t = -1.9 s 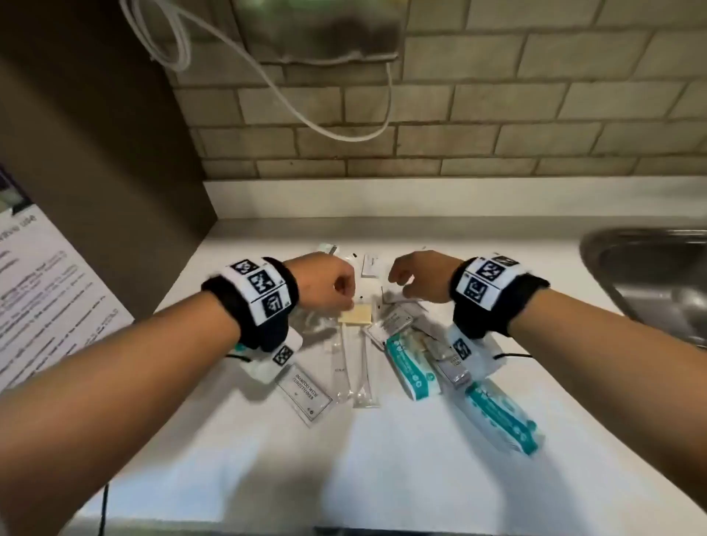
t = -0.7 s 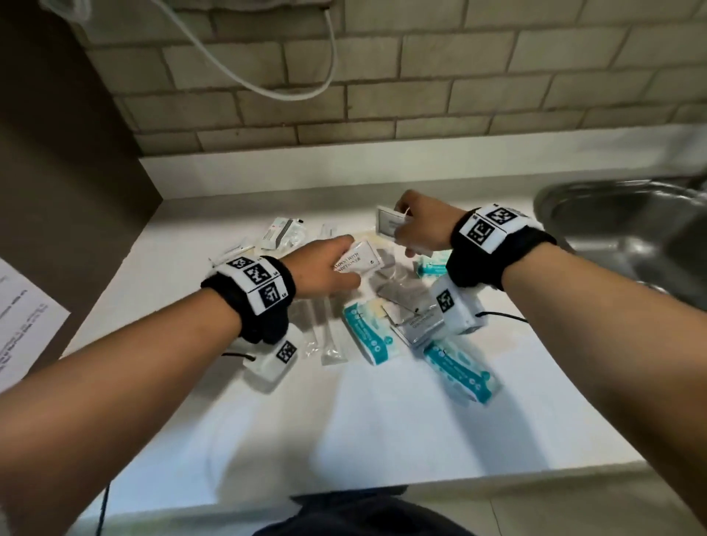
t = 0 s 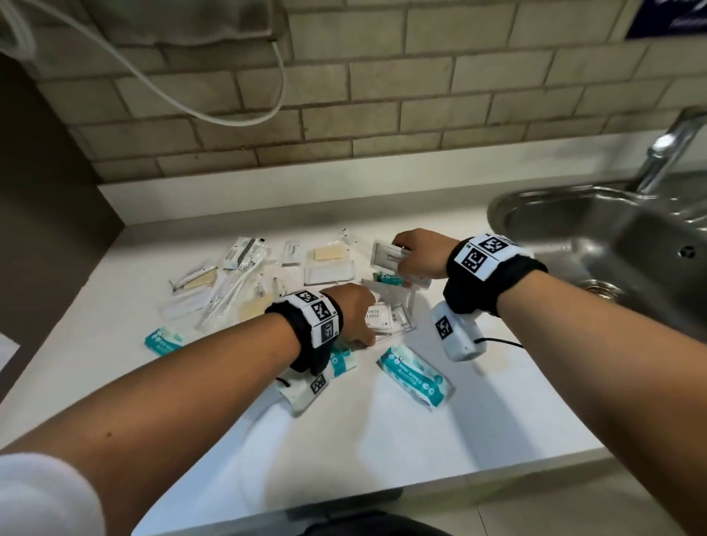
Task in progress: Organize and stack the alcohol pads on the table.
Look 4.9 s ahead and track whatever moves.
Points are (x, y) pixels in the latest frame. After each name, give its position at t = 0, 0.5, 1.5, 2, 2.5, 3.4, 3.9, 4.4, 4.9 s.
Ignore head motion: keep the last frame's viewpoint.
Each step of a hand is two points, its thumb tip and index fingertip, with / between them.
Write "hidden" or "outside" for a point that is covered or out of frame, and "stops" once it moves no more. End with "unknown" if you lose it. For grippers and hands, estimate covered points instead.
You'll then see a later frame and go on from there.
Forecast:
stack of white alcohol pad sachets: (382, 318) (356, 267) (322, 306) (328, 279) (310, 280) (282, 277) (249, 282) (220, 299) (210, 313)
left hand: (375, 341)/(367, 325) (350, 276)/(347, 259) (321, 285)/(311, 300) (308, 277)/(309, 262) (288, 265)/(305, 269) (266, 274)/(270, 252) (226, 282)/(241, 268) (222, 297)/(227, 282) (219, 316)/(212, 290)
right hand: (406, 274)/(394, 264) (387, 311)/(386, 284) (381, 264)/(378, 261) (347, 276)/(353, 272) (325, 271)/(329, 257) (303, 243)/(299, 252) (260, 277)/(259, 264) (218, 355)/(223, 275) (220, 360)/(223, 305)

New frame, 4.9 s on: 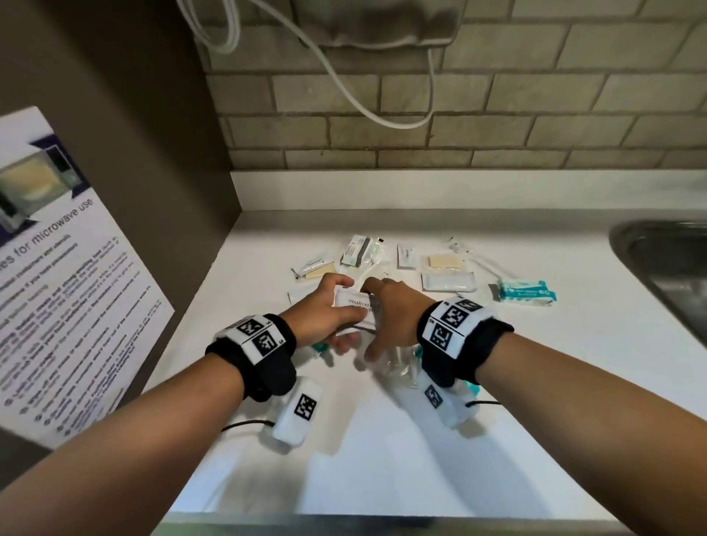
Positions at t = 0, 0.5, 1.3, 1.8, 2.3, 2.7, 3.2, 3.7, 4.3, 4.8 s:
stack of white alcohol pad sachets: (356, 306) (381, 268) (390, 247) (439, 249) (531, 235) (533, 247) (532, 254) (542, 254) stops
left hand: (367, 310)/(355, 284) (385, 269)/(377, 250) (382, 249)/(375, 234) (414, 222)/(419, 243) (519, 237)/(521, 215) (522, 254)/(518, 242) (524, 247)/(517, 243) (516, 251)/(514, 254) (520, 244)/(513, 249) (531, 271)/(523, 252)
right hand: (367, 354)/(365, 300) (390, 316)/(390, 263) (449, 255)/(451, 259) (445, 245)/(444, 241) (541, 254)/(527, 234) (544, 254)/(540, 244) (542, 259)/(542, 252) (561, 257)/(566, 258) (547, 252)/(541, 247) (549, 271)/(533, 247)

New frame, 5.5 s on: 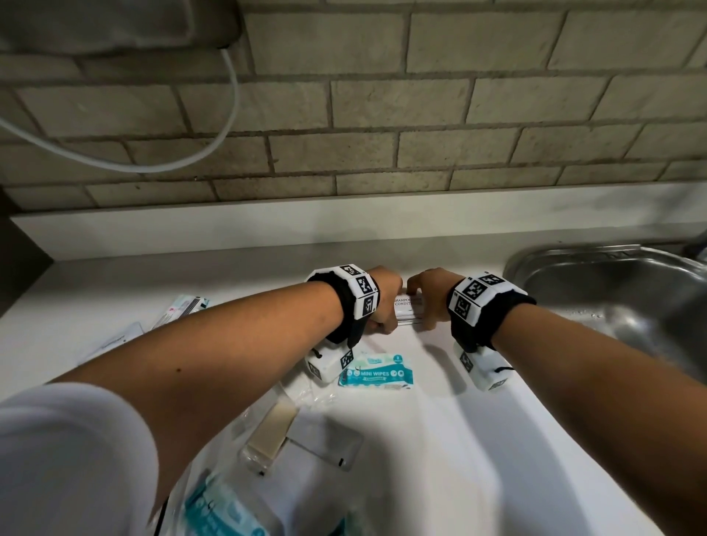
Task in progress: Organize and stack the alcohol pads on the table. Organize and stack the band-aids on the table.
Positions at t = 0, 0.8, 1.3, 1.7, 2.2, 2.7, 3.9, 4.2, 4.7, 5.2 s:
stack of white wrapped band-aids: hidden hidden hidden hidden (228, 360) (195, 348) (248, 284) (223, 283) (149, 303) (69, 309)
left hand: (386, 329)/(390, 313) (389, 318)/(394, 277) (251, 351)/(254, 316) (219, 431)/(232, 363) (171, 375)/(180, 327) (121, 402)/(132, 356) (244, 294)/(240, 287) (216, 302)/(212, 280) (147, 362)/(143, 293) (50, 367)/(62, 312)
right hand: (419, 326)/(412, 301) (426, 332)/(412, 296) (312, 460)/(320, 447) (286, 417)/(304, 417) (238, 373)/(238, 372) (211, 355)/(204, 355) (252, 302)/(251, 286) (242, 282)/(245, 267) (158, 301)/(171, 287) (100, 279)/(80, 278)

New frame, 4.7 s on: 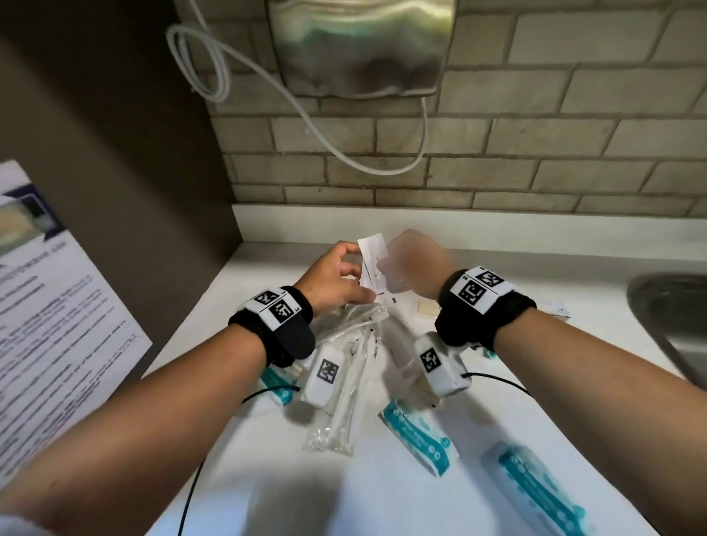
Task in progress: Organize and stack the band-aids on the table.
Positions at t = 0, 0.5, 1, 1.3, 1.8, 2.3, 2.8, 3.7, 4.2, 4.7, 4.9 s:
stack of white wrapped band-aids: (373, 263) (322, 260) (288, 259) (277, 266) (266, 271) (289, 322) (294, 321) (280, 251) (288, 276) (289, 275) (290, 281)
left hand: (372, 302)/(366, 256) (305, 298)/(313, 263) (265, 261)/(277, 248) (272, 263)/(280, 254) (252, 271)/(268, 275) (277, 345)/(301, 311) (277, 337)/(296, 316) (256, 275)/(281, 248) (270, 266)/(292, 238) (279, 275)/(285, 254) (277, 272)/(288, 265)
right hand: (378, 263)/(389, 254) (346, 242)/(334, 240) (309, 248)/(304, 248) (289, 261)/(289, 262) (317, 328)/(305, 317) (327, 313)/(329, 311) (320, 298)/(319, 298) (323, 273)/(327, 261) (307, 271)/(307, 269) (313, 273)/(305, 272) (311, 274)/(303, 274)

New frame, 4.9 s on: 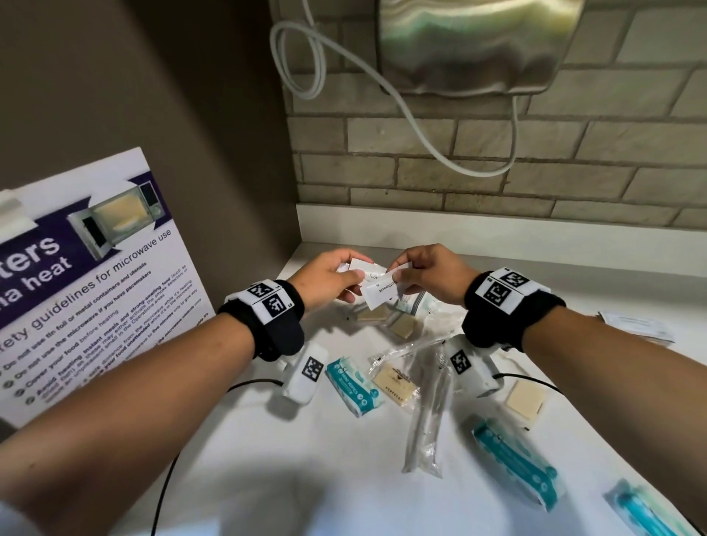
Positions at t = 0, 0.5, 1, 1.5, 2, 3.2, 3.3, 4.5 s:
stack of white wrapped band-aids: (373, 283) (362, 300) (362, 285) (324, 221) (321, 250) (645, 353) (646, 386) (645, 432)
left hand: (359, 273)/(371, 266) (342, 288)/(359, 285) (356, 260)/(360, 270) (304, 217)/(311, 213) (302, 244)/(309, 243) (649, 362)/(632, 343) (642, 393)/(629, 385) (617, 422)/(615, 415)
right hand: (395, 277)/(390, 276) (399, 250)/(401, 240) (363, 280)/(366, 262) (368, 300)/(363, 289) (364, 294)/(369, 287) (662, 397)/(665, 363) (674, 425)/(662, 385) (668, 450)/(647, 417)

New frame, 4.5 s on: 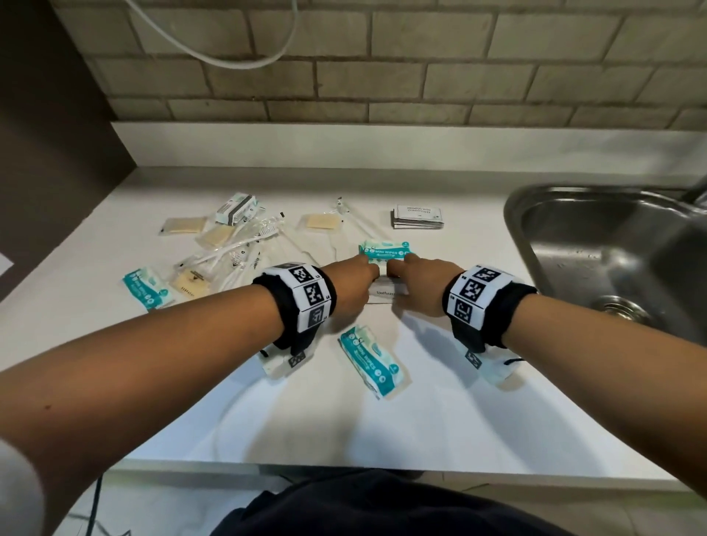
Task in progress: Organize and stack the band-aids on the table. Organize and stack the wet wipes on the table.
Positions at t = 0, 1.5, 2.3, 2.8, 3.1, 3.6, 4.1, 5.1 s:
stack of white wrapped band-aids: (386, 291) (378, 189) (391, 211) (408, 238) (418, 244) stops
teal mini wet wipes pack: (384, 251) (352, 234) hidden hidden (311, 223) (311, 223) (311, 223) (329, 236)
teal mini wet wipes pack: (371, 360) (371, 360) (371, 360) (371, 360) (371, 360) (371, 360) (371, 360) (367, 344)
left hand: (365, 286)/(372, 282) (338, 249)/(347, 231) (382, 240)/(394, 189) (398, 252)/(403, 233) (406, 259)/(409, 246) (413, 255)/(408, 236) (413, 251)/(411, 231) (315, 251)/(318, 224)
right hand: (393, 300)/(390, 280) (383, 206)/(394, 202) (403, 228)/(408, 229) (411, 251)/(418, 243) (426, 263)/(425, 251) (432, 257)/(427, 238) (434, 255)/(430, 241) (332, 352)/(346, 317)

